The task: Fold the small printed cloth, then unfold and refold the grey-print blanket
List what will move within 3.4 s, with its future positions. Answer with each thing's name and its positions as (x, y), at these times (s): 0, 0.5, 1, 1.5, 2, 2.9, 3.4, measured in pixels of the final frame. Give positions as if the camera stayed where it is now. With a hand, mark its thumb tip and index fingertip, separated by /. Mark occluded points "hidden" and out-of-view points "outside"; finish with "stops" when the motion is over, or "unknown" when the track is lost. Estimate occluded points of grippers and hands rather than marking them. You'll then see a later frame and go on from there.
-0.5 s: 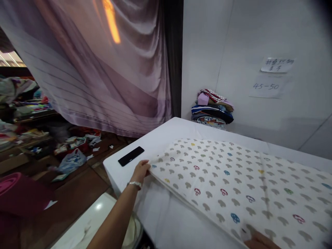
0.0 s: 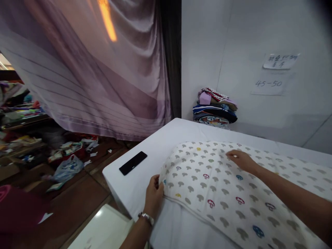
white mushroom-print blanket: (249, 183) (226, 176) (258, 176) (265, 192) (257, 199) (239, 166) (274, 191)
left hand: (163, 182)/(162, 176) (163, 180)/(161, 175) (162, 179)/(160, 174) (162, 179)/(161, 174) (156, 171)/(155, 166) (153, 167)/(155, 164) (155, 165)/(155, 163)

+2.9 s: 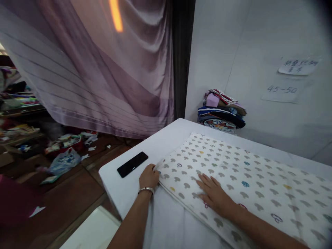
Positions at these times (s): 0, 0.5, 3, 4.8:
white mushroom-print blanket: (254, 180) (300, 216) (307, 215) (323, 235)
left hand: (155, 171)/(156, 167) (157, 168)/(157, 166) outside outside
right hand: (201, 197)/(195, 182) outside unknown

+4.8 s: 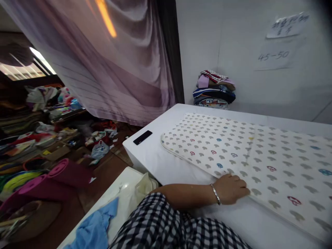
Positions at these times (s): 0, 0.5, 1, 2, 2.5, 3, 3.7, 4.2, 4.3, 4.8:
white mushroom-print blanket: (249, 154) (247, 153) (246, 152) (247, 150) (250, 155) (278, 163) (330, 176) (318, 171) (324, 167) outside
left hand: (240, 192)/(247, 192) (196, 163)/(200, 162) (164, 150)/(168, 147) (162, 150)/(166, 149) (162, 142)/(159, 139) (187, 119)/(188, 120) (302, 200)/(312, 195) (265, 178)/(276, 180) (264, 181)/(276, 186) (268, 189)/(277, 196)

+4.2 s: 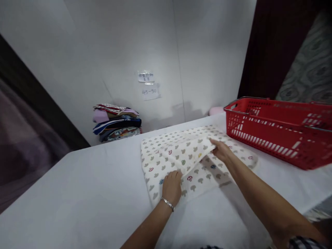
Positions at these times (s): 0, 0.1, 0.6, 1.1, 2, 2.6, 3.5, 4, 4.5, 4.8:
white mushroom-print blanket: (189, 156) (189, 153) (194, 153) (199, 155) (198, 154) (197, 154) (197, 155) (197, 155) (176, 169) (170, 166)
left hand: (176, 182)/(182, 177) (177, 185)/(183, 181) (180, 189)/(186, 189) (182, 191)/(188, 192) (180, 194)/(187, 190) (179, 197)/(187, 193) (180, 198)/(186, 193) (167, 199)/(178, 196) (131, 185)/(136, 179) (204, 233)/(202, 216)

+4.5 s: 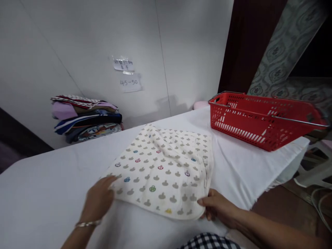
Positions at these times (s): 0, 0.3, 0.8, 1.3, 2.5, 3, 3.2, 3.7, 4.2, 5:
white mushroom-print blanket: (165, 165) (159, 161) (161, 161) (162, 161) (161, 153) (158, 154) (142, 114) (156, 139) (160, 150) (158, 151)
left hand: (114, 188)/(119, 181) (195, 221)/(193, 205) (191, 207)/(195, 201) (190, 211)/(194, 211) (125, 206)/(130, 210) (84, 141)/(85, 143) (20, 63)/(34, 80) (106, 172)/(109, 171) (111, 202)/(119, 196) (132, 201)/(131, 200)
right hand: (199, 202)/(196, 205) (198, 201)/(195, 202) (195, 141)/(197, 142) (201, 131)/(202, 131) (213, 137)/(210, 134) (194, 114)/(192, 115) (196, 60)/(188, 69) (198, 139)/(197, 136) (203, 161)/(202, 161) (170, 180)/(167, 181)

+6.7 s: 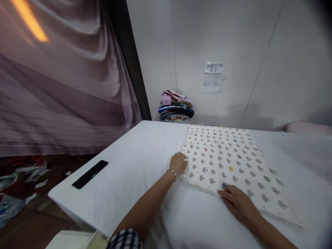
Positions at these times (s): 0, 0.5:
left hand: (187, 161)/(186, 160) (204, 151)/(199, 144)

